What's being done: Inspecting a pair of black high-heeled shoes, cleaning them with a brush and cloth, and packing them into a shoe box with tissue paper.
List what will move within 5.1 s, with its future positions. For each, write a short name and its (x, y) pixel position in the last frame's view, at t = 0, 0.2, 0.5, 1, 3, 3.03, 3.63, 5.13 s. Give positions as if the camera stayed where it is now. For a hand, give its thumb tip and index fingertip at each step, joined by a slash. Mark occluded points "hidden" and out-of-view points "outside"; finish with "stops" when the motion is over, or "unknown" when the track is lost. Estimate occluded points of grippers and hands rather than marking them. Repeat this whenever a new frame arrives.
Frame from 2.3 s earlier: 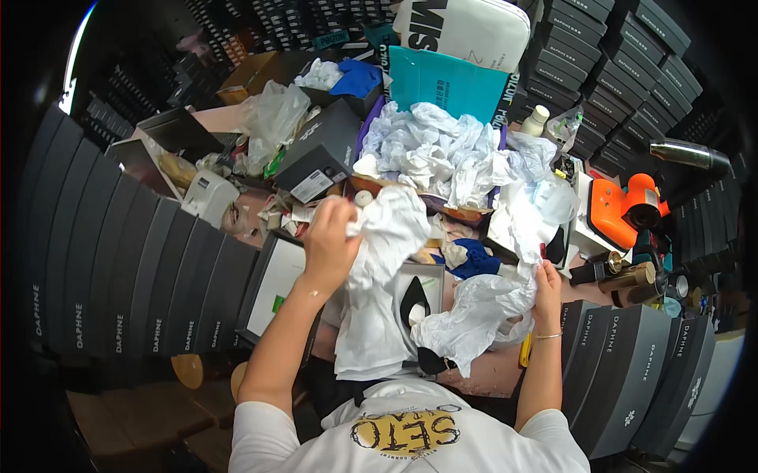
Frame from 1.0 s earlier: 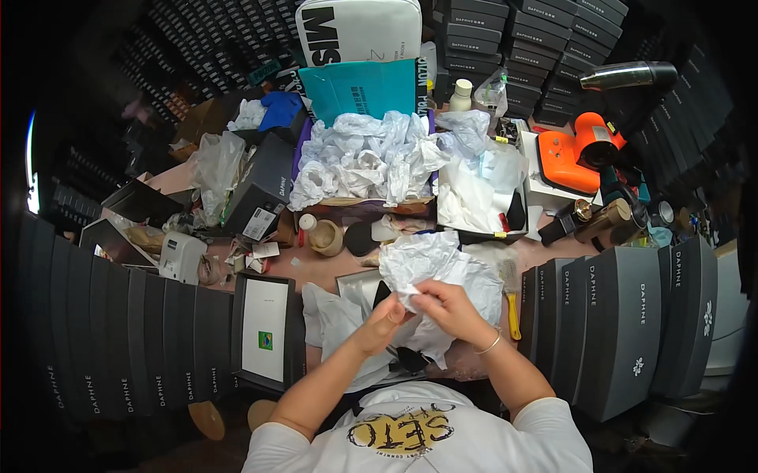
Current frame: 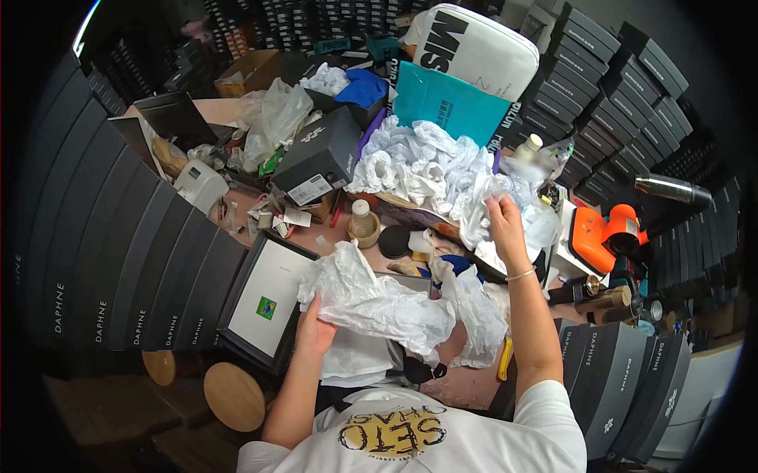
white tissue paper sheet: (373, 303) (373, 289) (369, 301) (344, 297) (367, 361) (368, 361) (359, 372) (374, 391)
small crumpled white tissue paper: (480, 207) (435, 304) (361, 262) (340, 262) (371, 329) (371, 330) hidden hidden
left hand: (316, 292)/(325, 283) (348, 294)/(347, 276) (367, 314)/(351, 279) (346, 328)/(339, 300) (346, 353)/(356, 333) (339, 354)/(356, 339) (359, 363)/(368, 339) (371, 384)/(380, 369)
right hand: (484, 202)/(479, 204) (441, 287)/(436, 288) (409, 305)/(410, 287) (421, 331)/(417, 312) (387, 347)/(389, 326) (387, 345)/(389, 326) (390, 370)/(369, 349) (367, 412)/(366, 386)

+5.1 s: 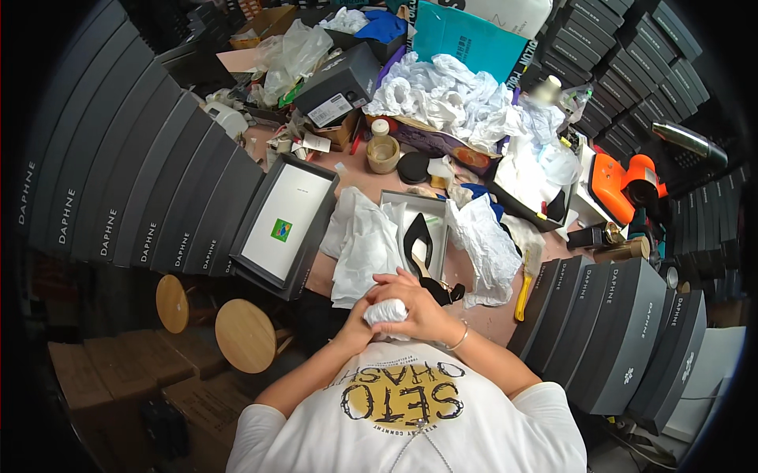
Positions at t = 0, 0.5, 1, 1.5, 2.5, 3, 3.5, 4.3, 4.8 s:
white tissue paper sheet: (386, 312) (390, 308) (422, 251) (409, 253) hidden hidden hidden hidden hidden
black high-heeled shoe: (422, 258) (422, 258) (425, 257) (417, 260) (473, 269) (467, 248) stops
black high-heeled shoe: hidden hidden hidden hidden hidden hidden (399, 253) (370, 253) (414, 266)
translucent white shoe bag: (360, 245) (360, 245) (360, 245) (360, 245) (360, 245) (358, 244) (345, 253) stops
translucent white shoe bag: hidden hidden hidden hidden (410, 244) (410, 244) (399, 253) (350, 255) (348, 247)
left hand: (383, 306)/(393, 292) (386, 294)/(398, 286) (424, 280)/(418, 280) (414, 276)/(395, 263) (393, 294)/(385, 254) (358, 273)/(355, 265) (330, 281)/(323, 258) (277, 246)/(296, 230) (261, 228)/(277, 213)
right hand: (377, 333)/(378, 303) (401, 329)/(386, 303) (430, 259)/(436, 248) (412, 265)/(408, 246) (474, 247)/(486, 223) (408, 271)/(401, 273) (400, 279)/(403, 277) (379, 321)/(368, 314) (445, 269)/(449, 241)

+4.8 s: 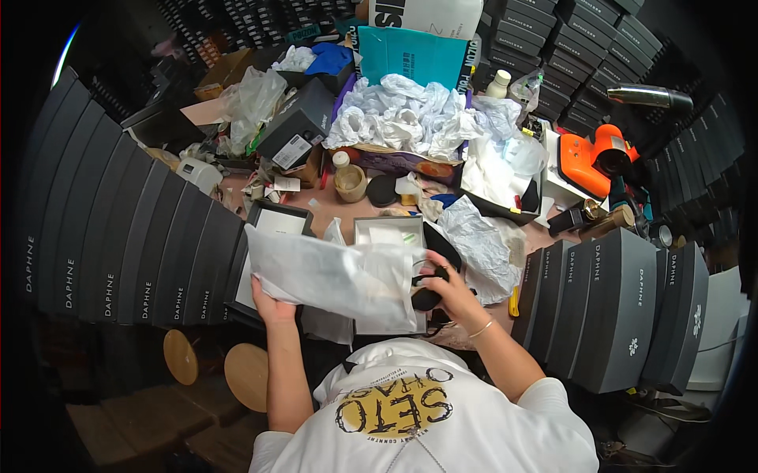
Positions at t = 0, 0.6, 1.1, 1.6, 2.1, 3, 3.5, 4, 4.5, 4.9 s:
wrinkled white tissue paper sheet: (478, 248) (478, 248) (478, 248) (478, 248) (475, 239) (419, 234) (390, 266) (386, 278) (383, 279) (357, 253)
crumpled white tissue paper piece: hidden hidden hidden (490, 124) (490, 124) (485, 118) (420, 241) (395, 245) (373, 250) (337, 239)
black high-heeled shoe: (397, 284) (388, 273) (386, 292) (381, 299) (384, 289) (393, 305) stops
translucent white shoe bag: (335, 277) (363, 259) (363, 259) (363, 259) (363, 259) hidden hidden hidden hidden hidden
small white paper wad: hidden (385, 254) (386, 266) (387, 268) (408, 119) hidden hidden hidden hidden hidden
left hand: (248, 272)/(262, 256) (381, 274)/(398, 269) (386, 291)/(398, 288) (384, 294)/(392, 293) (407, 303)/(400, 281) (393, 265)/(398, 255) (402, 286)/(402, 264) (381, 296)/(386, 263) (373, 283)/(375, 273) (333, 280)/(331, 267)
right hand: (426, 281)/(427, 254) (427, 301)/(424, 283) (390, 267)/(389, 262) (405, 266)/(406, 262) (482, 244)/(488, 240) (484, 131)/(481, 127) (432, 270)/(420, 263) (413, 280)/(403, 269) (417, 269)/(420, 265) (448, 270)/(448, 261)

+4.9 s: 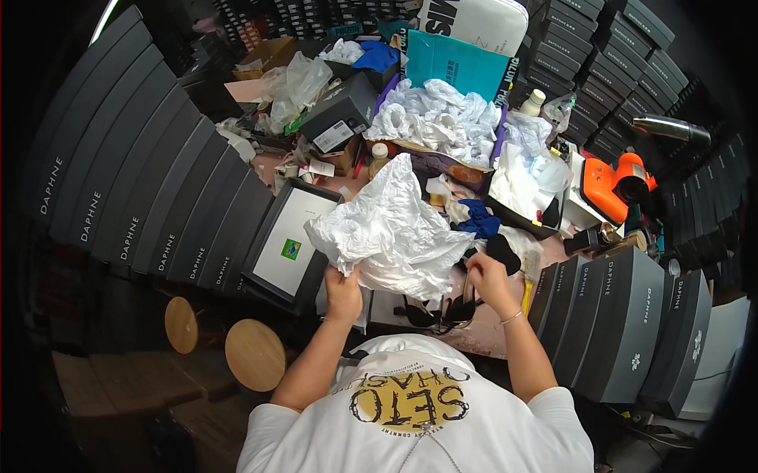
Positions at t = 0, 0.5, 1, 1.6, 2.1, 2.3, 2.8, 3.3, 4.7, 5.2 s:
wrinkled white tissue paper sheet: (388, 236) (398, 242) (398, 257) (418, 254) (427, 292) (433, 276) (409, 272) (409, 295) (427, 312) (417, 310)
left hand: (358, 262)/(358, 250) (388, 258)/(386, 245) (379, 281)/(386, 245) (391, 269)/(390, 240) (419, 252)/(422, 223) (408, 264)/(417, 242) (408, 262)/(407, 248) (400, 287)/(407, 270) (414, 319)/(418, 304) (410, 317)/(406, 307)
right hand: (468, 269)/(468, 261) (418, 264)/(419, 259) (429, 243)/(428, 220) (463, 234)/(465, 205) (430, 281)/(421, 249) (443, 241)/(437, 232) (435, 258)/(415, 235) (436, 292)/(426, 230) (433, 298)/(424, 290) (443, 342)/(461, 305)

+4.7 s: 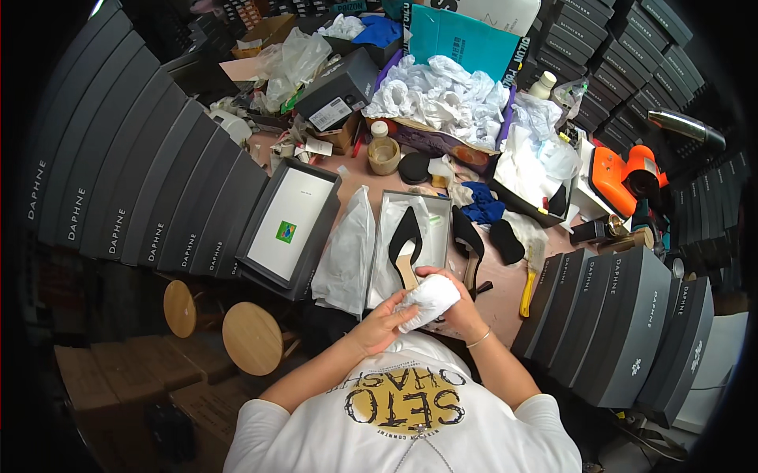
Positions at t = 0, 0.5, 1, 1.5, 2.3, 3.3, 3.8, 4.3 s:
wrinkled white tissue paper sheet: (426, 302) (415, 299) (434, 334) (469, 293) hidden hidden hidden (400, 284)
black high-heeled shoe: (406, 253) (406, 253) (406, 253) (398, 266) (393, 268) (394, 270) (403, 265) (375, 268)
left hand: (412, 308)/(417, 291) (409, 305)/(405, 295) (393, 287)/(388, 281) (392, 292)/(404, 285) (400, 278)/(407, 271) (414, 288)/(411, 275) (417, 298)/(417, 282) (389, 299)/(392, 283)
right hand: (433, 286)/(424, 277) (441, 333)/(462, 294) (427, 344)/(435, 327) (465, 295)/(472, 282) (414, 275)/(410, 256) (394, 280)/(392, 253) (374, 248)/(392, 256) (417, 279)/(409, 271)

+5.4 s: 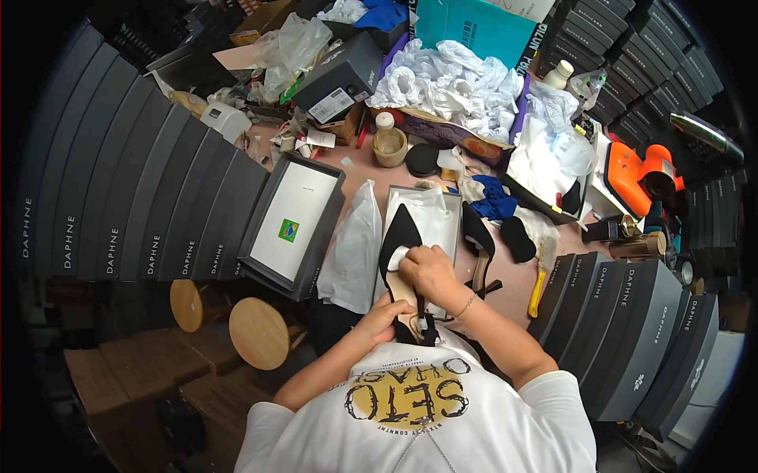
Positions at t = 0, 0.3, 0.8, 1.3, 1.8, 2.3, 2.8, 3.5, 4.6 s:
wrinkled white tissue paper sheet: (417, 284) (419, 283) (429, 278) (414, 276) (449, 283) (453, 259) hidden hidden (364, 263)
black high-heeled shoe: (404, 274) (392, 273) (405, 278) (415, 293) (439, 301) (446, 280) (426, 276) (392, 262) (353, 298)
yellow-handled brush: (540, 281) (540, 281) (540, 281) (540, 281) (540, 281) (547, 265) (560, 265) (477, 199) (391, 233)
left hand: (411, 306)/(415, 290) (401, 295)/(411, 280) (409, 302)/(417, 287) (419, 313)/(425, 306) (432, 328)/(440, 318) (442, 308)/(454, 296) (431, 301)/(422, 279) (390, 284)/(382, 253) (353, 286)/(376, 297)
right hand: (408, 272)/(407, 267) (423, 278)/(420, 270) (436, 291)/(437, 269) (418, 291)/(415, 280) (440, 292)/(471, 242) (523, 273)/(541, 262) (542, 285)/(559, 272) (492, 242)/(489, 215) (449, 232)/(442, 207)

